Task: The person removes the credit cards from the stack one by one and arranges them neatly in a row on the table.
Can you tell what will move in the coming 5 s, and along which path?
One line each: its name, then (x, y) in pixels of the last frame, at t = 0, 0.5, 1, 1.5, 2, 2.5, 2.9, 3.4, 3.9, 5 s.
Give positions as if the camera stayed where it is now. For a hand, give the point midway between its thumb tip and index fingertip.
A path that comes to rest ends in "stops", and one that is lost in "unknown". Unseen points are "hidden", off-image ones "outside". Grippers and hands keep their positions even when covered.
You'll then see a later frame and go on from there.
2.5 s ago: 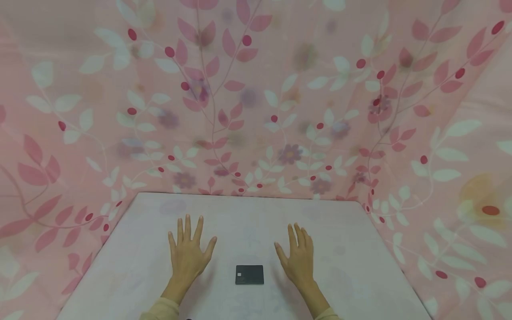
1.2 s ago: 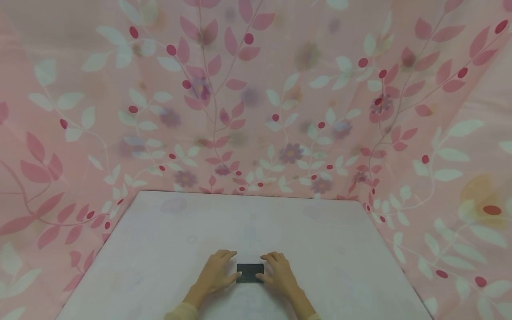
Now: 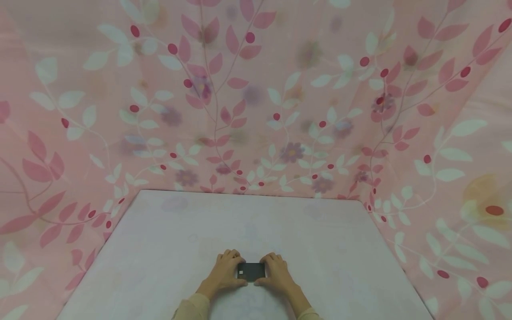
black credit card: (251, 272) (252, 272) (252, 272) (251, 269) (243, 261) (229, 248) (215, 241) (202, 239) (197, 238) (194, 245)
left hand: (244, 275) (245, 275) (245, 274) (244, 273) (234, 263) (221, 250) (207, 243) (193, 240) (187, 241) (182, 248)
right hand: (255, 275) (256, 274) (257, 275) (255, 273) (247, 264) (234, 250) (222, 244) (209, 242) (203, 243) (198, 247)

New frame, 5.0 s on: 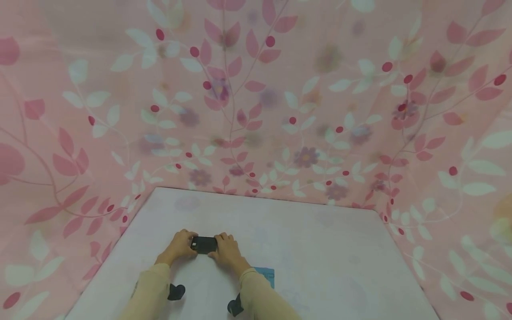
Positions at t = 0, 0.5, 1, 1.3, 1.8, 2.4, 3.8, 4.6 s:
right hand: (209, 247) (209, 248) (209, 248) (209, 248) (209, 249) (210, 248) (214, 246) (220, 252)

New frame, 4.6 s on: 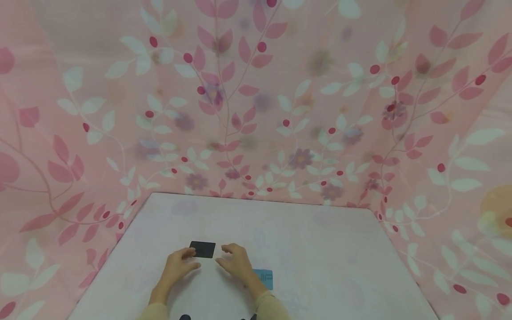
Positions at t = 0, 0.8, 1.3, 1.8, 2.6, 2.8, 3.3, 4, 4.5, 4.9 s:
left hand: (194, 259) (215, 267) (230, 268) (239, 271) (246, 276) (246, 278) stops
right hand: (217, 255) (233, 265) (248, 266) (258, 273) (264, 279) (263, 281) stops

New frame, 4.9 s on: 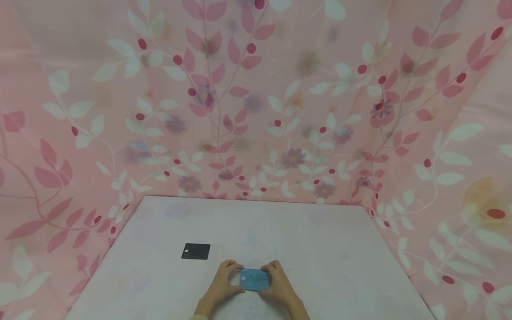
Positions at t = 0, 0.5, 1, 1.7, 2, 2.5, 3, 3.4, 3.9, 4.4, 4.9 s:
blue credit card: (254, 279) (253, 279) (251, 276) (243, 270) (238, 266) (235, 257) (231, 251) (230, 251) stops
left hand: (243, 281) (243, 281) (239, 279) (231, 272) (227, 267) (223, 258) (220, 253) stops
right hand: (258, 283) (256, 283) (255, 279) (247, 273) (243, 269) (239, 260) (235, 255) stops

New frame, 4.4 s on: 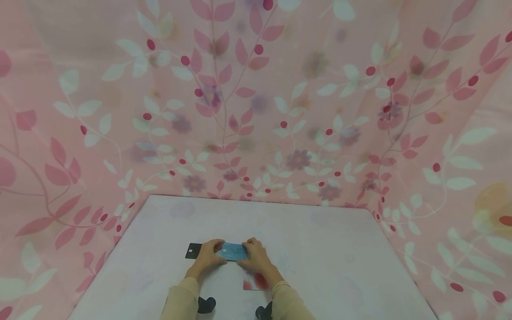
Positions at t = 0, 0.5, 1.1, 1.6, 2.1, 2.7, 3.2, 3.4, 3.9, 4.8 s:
left hand: (223, 253) (221, 254) (220, 256) (220, 256) (220, 256) (220, 257) (221, 255) (219, 252) (216, 257) (214, 259)

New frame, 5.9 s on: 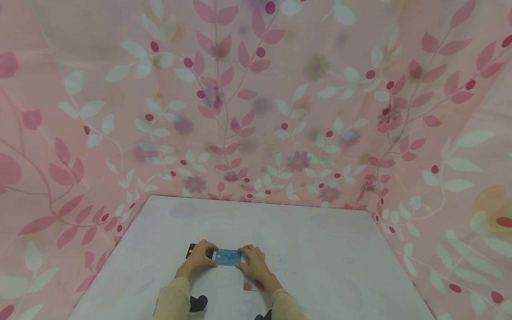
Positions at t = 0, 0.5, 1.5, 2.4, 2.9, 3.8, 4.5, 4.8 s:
left hand: (215, 259) (217, 257) (243, 281) (251, 286) (247, 282) stops
right hand: (235, 259) (245, 259) (263, 277) (266, 285) (258, 282) (262, 283) stops

